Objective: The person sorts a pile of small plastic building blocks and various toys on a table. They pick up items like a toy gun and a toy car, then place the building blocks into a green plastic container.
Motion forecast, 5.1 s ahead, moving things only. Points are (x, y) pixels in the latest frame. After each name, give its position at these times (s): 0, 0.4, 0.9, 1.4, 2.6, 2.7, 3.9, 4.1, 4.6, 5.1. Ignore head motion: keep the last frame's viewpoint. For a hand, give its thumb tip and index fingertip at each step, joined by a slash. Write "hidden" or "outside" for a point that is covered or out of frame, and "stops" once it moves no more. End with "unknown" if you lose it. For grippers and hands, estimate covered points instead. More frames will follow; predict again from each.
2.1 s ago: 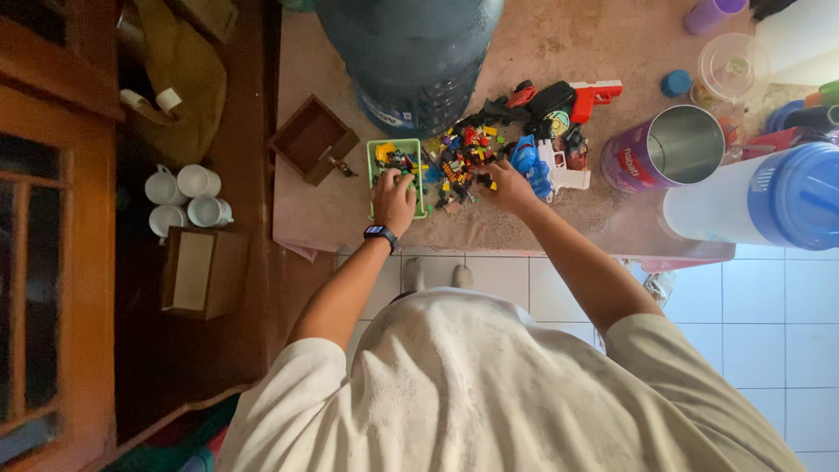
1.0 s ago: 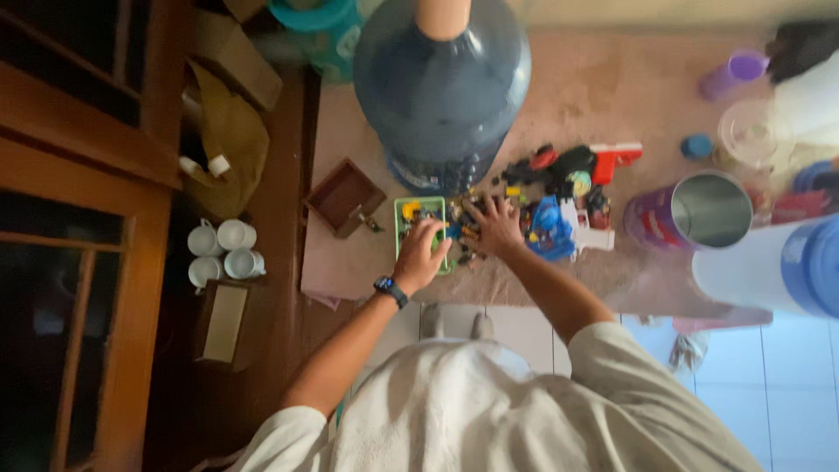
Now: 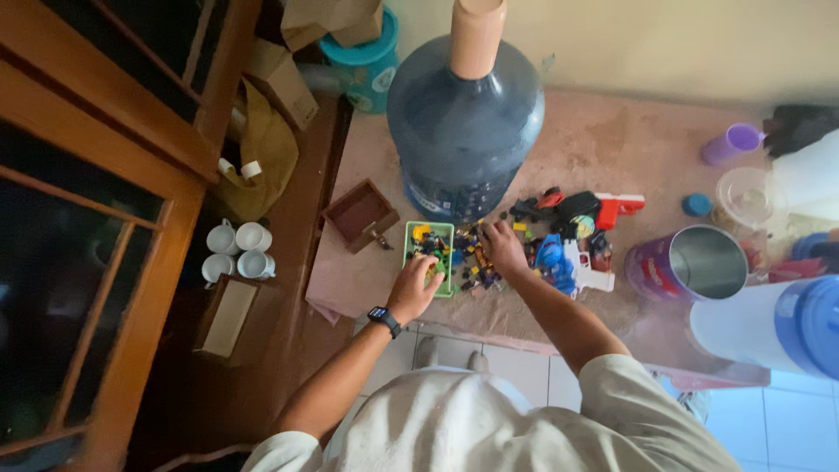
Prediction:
bunch of small colorful building blocks: (490, 249) (458, 246) (434, 242) (428, 249) stops
left hand: (440, 275)/(434, 262) (423, 273)/(416, 259) (415, 273)/(408, 259) (431, 272)/(425, 258) (458, 278)/(451, 263) (458, 278)/(451, 264) (423, 260)/(407, 246) (427, 261)/(415, 246) (424, 261)/(418, 244) (417, 273)/(399, 253)
right hand: (481, 239)/(482, 228) (449, 241)/(455, 234) (427, 256)/(435, 233) (475, 261)/(479, 231) (485, 268)/(476, 243) (486, 265)/(479, 244) (427, 258)/(433, 251) (421, 263)/(426, 245) (418, 273)/(418, 252) (447, 280)/(450, 255)

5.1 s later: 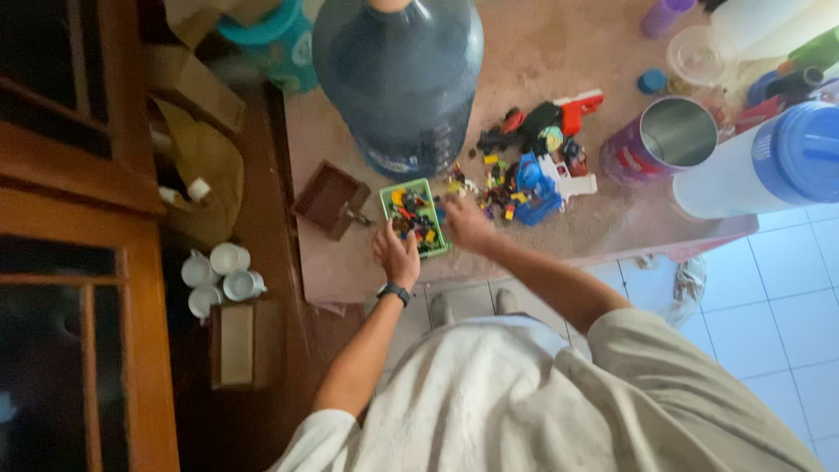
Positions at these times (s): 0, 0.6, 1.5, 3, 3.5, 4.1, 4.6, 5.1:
green plastic basket: (413, 218) (420, 200) stops
left hand: (413, 232)/(389, 219) (448, 253)/(441, 236) (447, 236)/(437, 225) (456, 230)/(447, 219) (459, 236)/(451, 228) (467, 234)/(458, 227) (454, 237)/(445, 230) (416, 229)/(409, 226)
right hand: (445, 228)/(439, 203) (483, 234)/(462, 219) (469, 216)/(452, 192) (459, 202)/(444, 183) (466, 202)/(457, 172) (469, 203)/(462, 180) (474, 187)/(458, 170) (439, 176)/(441, 169)

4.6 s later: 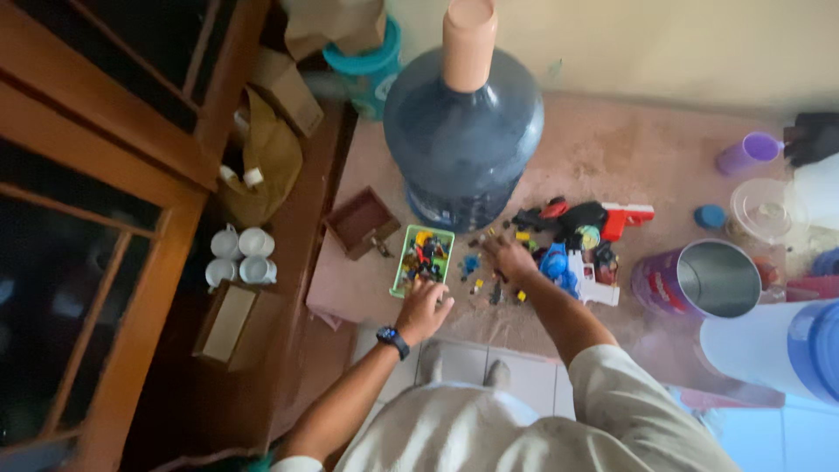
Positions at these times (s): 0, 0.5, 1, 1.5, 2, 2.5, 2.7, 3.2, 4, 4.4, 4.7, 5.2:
blue plastic toy gun: (558, 269) (558, 269) (558, 269) (558, 269) (555, 243) (547, 263) (548, 265) (556, 266) (560, 267) (551, 248) stops
left hand: (451, 301)/(445, 292) (419, 281)/(414, 276) (408, 283)/(404, 277) (466, 295)/(465, 279) (514, 291)/(527, 267) (516, 281)/(520, 254) (521, 279)/(521, 250) (516, 266)/(517, 252) (499, 250)/(495, 238) (434, 239)/(427, 230) (428, 247)/(421, 237) (438, 252)/(433, 238)
right hand: (491, 259)/(481, 238) (458, 239)/(463, 234) (421, 250)/(424, 241) (510, 272)/(513, 259) (531, 286)/(524, 257) (531, 284)/(526, 261) (532, 284)/(525, 264) (540, 281)/(535, 262) (524, 271)/(525, 257) (481, 257)/(481, 237) (479, 256)/(480, 240) (470, 257)/(457, 236)

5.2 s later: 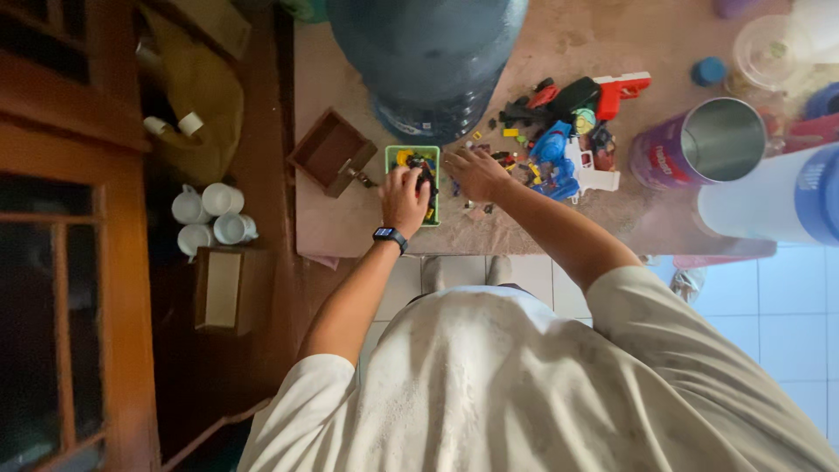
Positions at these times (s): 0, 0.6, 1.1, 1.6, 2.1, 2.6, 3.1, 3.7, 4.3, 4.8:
left hand: (428, 185)/(420, 171) (425, 193)/(416, 180) (450, 193)/(442, 178) (453, 197)/(445, 186) (457, 200)/(449, 189) (460, 202)/(452, 194) (462, 213)/(455, 204) (461, 218)/(453, 209) (413, 195)/(411, 194) (403, 194)/(401, 193)
right hand: (460, 182)/(442, 163) (467, 183)/(460, 156) (469, 169)/(468, 152) (480, 153)/(477, 126) (478, 153)/(485, 120) (478, 165)/(480, 136) (460, 202)/(464, 164) (469, 181)/(473, 168) (458, 148)/(464, 138) (411, 155)/(421, 154)

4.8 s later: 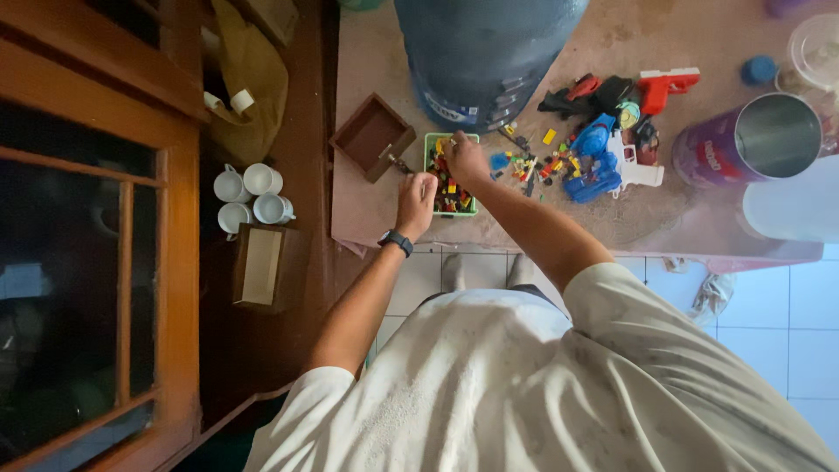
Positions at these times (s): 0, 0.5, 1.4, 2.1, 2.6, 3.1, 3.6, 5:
left hand: (434, 181)/(432, 180) (432, 186)/(427, 180) (465, 191)/(465, 176) (494, 182)/(485, 163) (503, 175)/(468, 156) (533, 176)/(516, 143) (526, 161)/(523, 151) (438, 156)/(428, 155)
right hand: (444, 143)/(454, 143) (446, 146)/(448, 138) (505, 158)/(509, 136) (498, 172)/(486, 145) (492, 162)/(482, 146) (545, 151)/(540, 140) (554, 170)/(545, 165) (524, 161)/(517, 161)

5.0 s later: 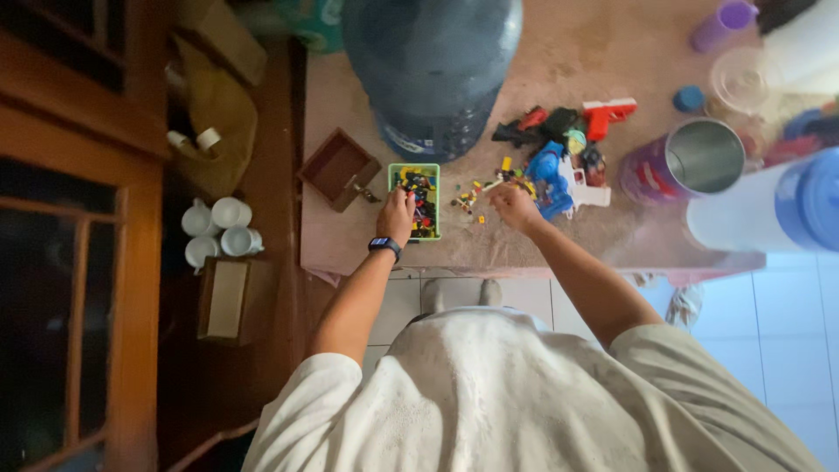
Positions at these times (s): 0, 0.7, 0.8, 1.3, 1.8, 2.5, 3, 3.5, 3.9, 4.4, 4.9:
left hand: (413, 195)/(405, 194) (418, 208)/(413, 203) (419, 208)/(413, 202) (433, 206)/(427, 199) (444, 216)/(438, 207) (442, 219)/(435, 211) (440, 220)/(434, 212) (444, 223)/(438, 215) (450, 226)/(443, 219) (456, 237)/(449, 230) (457, 237)/(451, 229)
right hand: (495, 196)/(489, 195) (502, 201)/(509, 181) (506, 197)/(514, 178) (484, 198)/(485, 186) (488, 185)/(511, 155) (486, 185)/(499, 151) (467, 213)/(459, 188) (485, 209)/(473, 185) (469, 213)/(475, 171) (467, 206)/(471, 188) (465, 196)/(474, 184)

